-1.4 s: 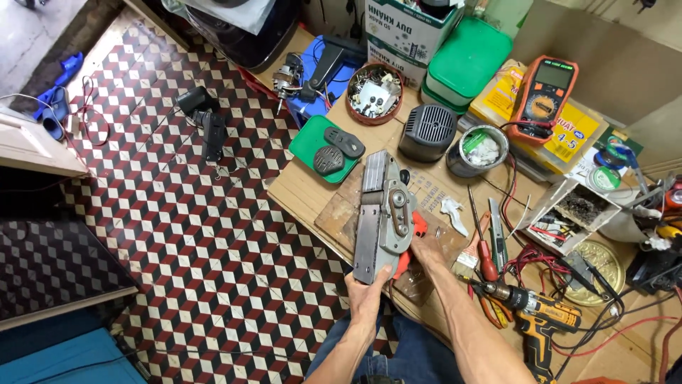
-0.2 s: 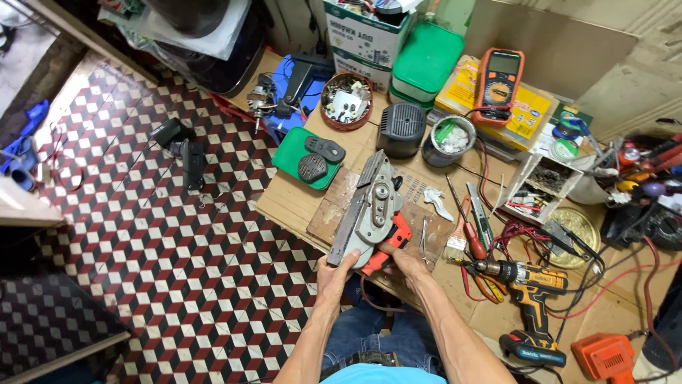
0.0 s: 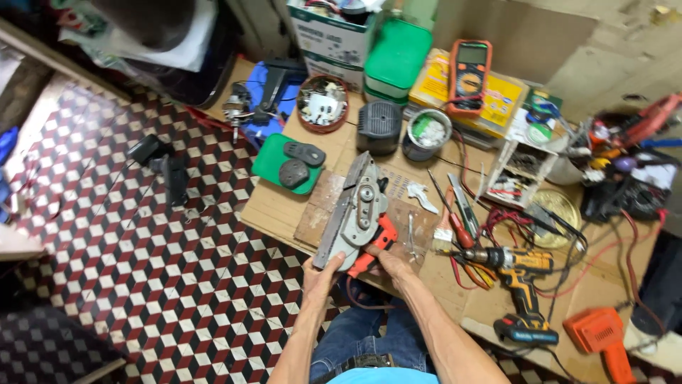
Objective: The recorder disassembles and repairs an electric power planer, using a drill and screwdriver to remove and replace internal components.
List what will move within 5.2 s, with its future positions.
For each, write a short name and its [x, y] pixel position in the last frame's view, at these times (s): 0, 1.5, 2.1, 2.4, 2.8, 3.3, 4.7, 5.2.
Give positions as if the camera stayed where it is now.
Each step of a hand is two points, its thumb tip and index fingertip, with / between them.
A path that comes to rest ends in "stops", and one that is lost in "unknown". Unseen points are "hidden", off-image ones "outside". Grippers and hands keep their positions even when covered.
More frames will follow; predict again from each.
red-handled screwdriver: [453, 219] [453, 219] [454, 217] [470, 217] [507, 293] [478, 334] [470, 238] [466, 226]
left hand: [341, 255]/[334, 254] [345, 258]/[324, 255] [349, 260]/[320, 257] [348, 261]/[321, 259] [346, 261]/[326, 258] [351, 262]/[346, 264] [345, 270]/[335, 266] [343, 260]/[320, 259]
right hand: [367, 246]/[370, 246] [388, 251]/[385, 257] [465, 230]/[471, 225] [477, 230]/[482, 234] [519, 316]/[512, 297] [479, 352]/[479, 347] [471, 249]/[480, 235] [455, 250]/[458, 241]

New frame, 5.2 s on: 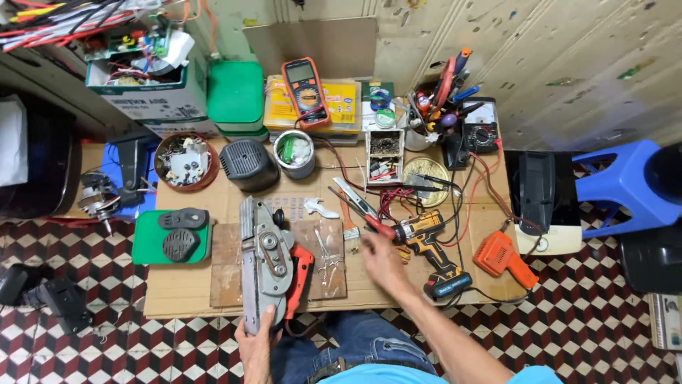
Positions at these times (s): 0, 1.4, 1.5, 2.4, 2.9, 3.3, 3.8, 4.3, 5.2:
right hand: [362, 247]/[362, 239] [294, 263]/[307, 275] [294, 260]/[306, 272] [290, 258]/[306, 270] [291, 255]/[306, 269] [293, 256]/[308, 268] [302, 253]/[306, 264] [299, 252]/[307, 268] [300, 246]/[310, 266]

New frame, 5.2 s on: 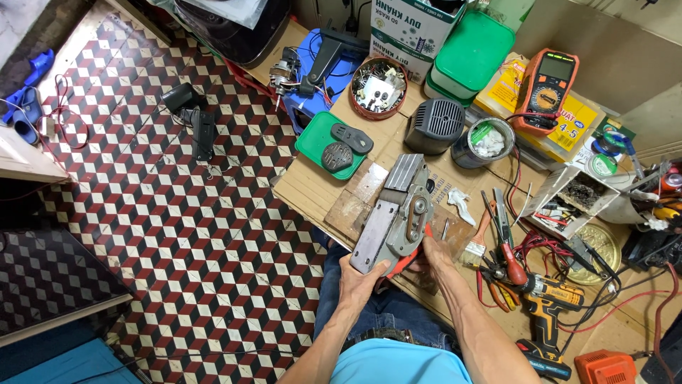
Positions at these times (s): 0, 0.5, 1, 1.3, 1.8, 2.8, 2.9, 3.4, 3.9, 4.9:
right hand: [423, 225]/[417, 247] [421, 227]/[416, 248] [418, 231]/[416, 248] [419, 231]/[417, 249] [419, 233]/[417, 250] [436, 261]/[433, 260] [436, 261]/[433, 262] [430, 257]/[426, 259] [432, 258]/[430, 262] [413, 230]/[414, 238]

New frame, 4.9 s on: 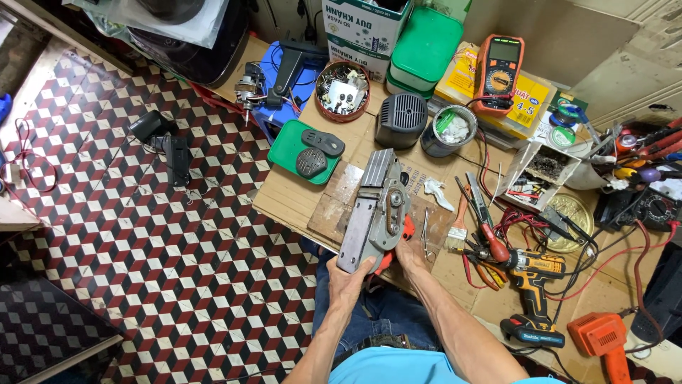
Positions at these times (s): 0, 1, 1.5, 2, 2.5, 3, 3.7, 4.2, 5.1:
brown power cord with plug: [638, 277] [638, 277] [638, 277] [638, 277] [638, 277] [638, 277] [638, 277] [638, 277] [666, 341]
left hand: [374, 260]/[346, 257] [367, 264]/[346, 259] [367, 264]/[340, 257] [361, 264]/[330, 257] [395, 304]/[390, 296] [429, 317]/[452, 317] [531, 326]/[511, 330] [603, 269]/[616, 241] [579, 268]/[612, 235]
right hand: [391, 226]/[394, 235] [391, 231]/[410, 239] [389, 233]/[400, 241] [447, 227]/[424, 231] [489, 247]/[450, 236] [459, 313]/[446, 300] [619, 382]/[599, 363] [679, 265]/[679, 262] [643, 237]/[631, 240]

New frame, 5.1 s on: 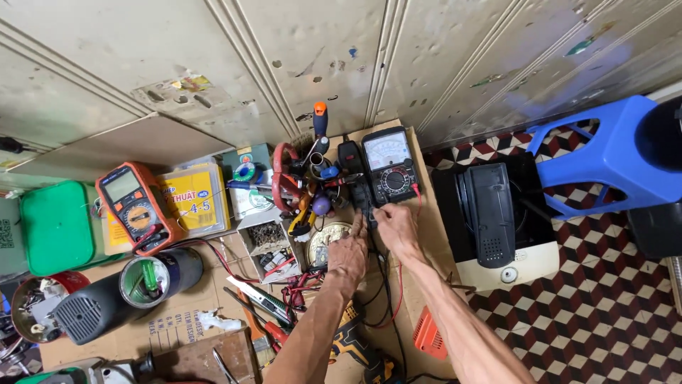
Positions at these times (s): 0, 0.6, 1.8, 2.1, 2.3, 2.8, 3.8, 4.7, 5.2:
brown power cord with plug: [453, 284] outside outside outside outside outside outside stops
left hand: [354, 274]/[364, 219] [359, 267]/[362, 230] outside outside outside outside outside outside/[38, 366] [42, 378]/[31, 363]
right hand: [377, 211]/[376, 215] [586, 348]/[576, 341] outside outside outside outside outside outside outside

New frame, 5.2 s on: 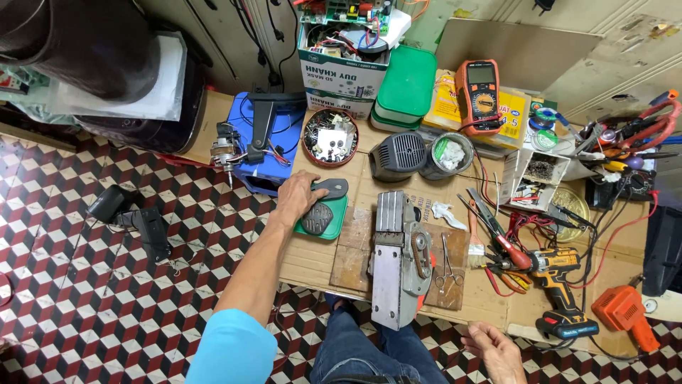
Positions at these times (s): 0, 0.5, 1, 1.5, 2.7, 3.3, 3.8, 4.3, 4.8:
grey and red electric planer: [400, 259] [400, 259] [400, 259] [400, 259] [400, 259] [400, 259] [400, 259] [400, 259] [396, 243]
black oblong belt cover: [329, 189] [335, 190] [423, 266] [444, 278] [438, 270] [416, 250] [418, 253] stops
left hand: [326, 193]/[317, 178] [330, 199]/[323, 180] [419, 265]/[414, 255] [425, 285]/[428, 274] [446, 288]/[433, 265] [429, 272]/[409, 254] [422, 274]/[406, 254] [433, 286]/[407, 258] [436, 293]/[410, 245]
right hand: [475, 327]/[471, 327] [480, 345]/[472, 343] [440, 294]/[442, 277] [455, 291]/[452, 280] [442, 275]/[437, 276] [425, 255]/[423, 255] stops

